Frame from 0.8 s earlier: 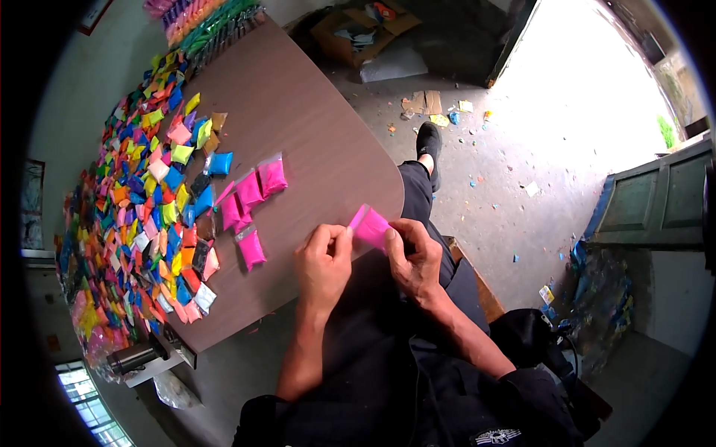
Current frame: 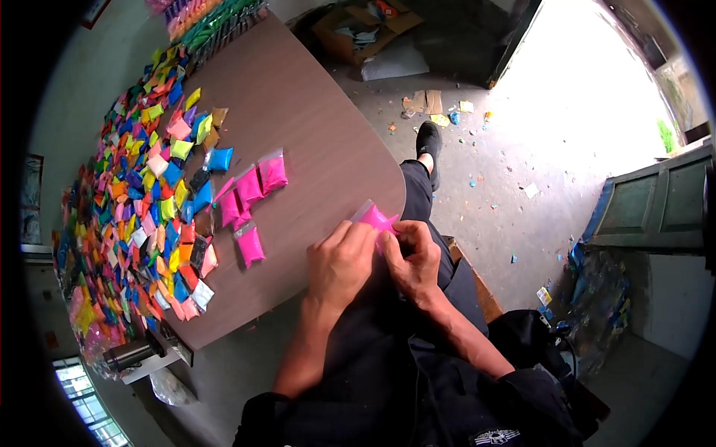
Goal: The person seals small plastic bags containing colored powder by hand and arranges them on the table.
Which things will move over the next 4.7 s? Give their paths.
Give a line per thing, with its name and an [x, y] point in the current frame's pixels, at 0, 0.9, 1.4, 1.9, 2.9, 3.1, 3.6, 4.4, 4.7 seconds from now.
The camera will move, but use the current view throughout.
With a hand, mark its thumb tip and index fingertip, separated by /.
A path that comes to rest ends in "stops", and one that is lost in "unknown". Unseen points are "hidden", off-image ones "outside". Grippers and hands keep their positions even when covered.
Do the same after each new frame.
small bag of pink powder: [376, 220] [374, 223] [372, 225] [354, 228] [259, 235] [260, 226] stops
small pink plastic spatula tool: hidden hidden [350, 217] [291, 218] [224, 248] [224, 248] [226, 248] [226, 247] [221, 249]
left hand: [370, 232]/[367, 233] [359, 232]/[351, 236] [341, 228]/[334, 233] [286, 235]/[282, 238] [224, 261]/[223, 262] stops
right hand: [384, 232]/[396, 227] [385, 231]/[395, 232] [388, 230]/[393, 232] [374, 234]/[375, 224] [273, 258]/[257, 241] [271, 250]/[257, 233] stops

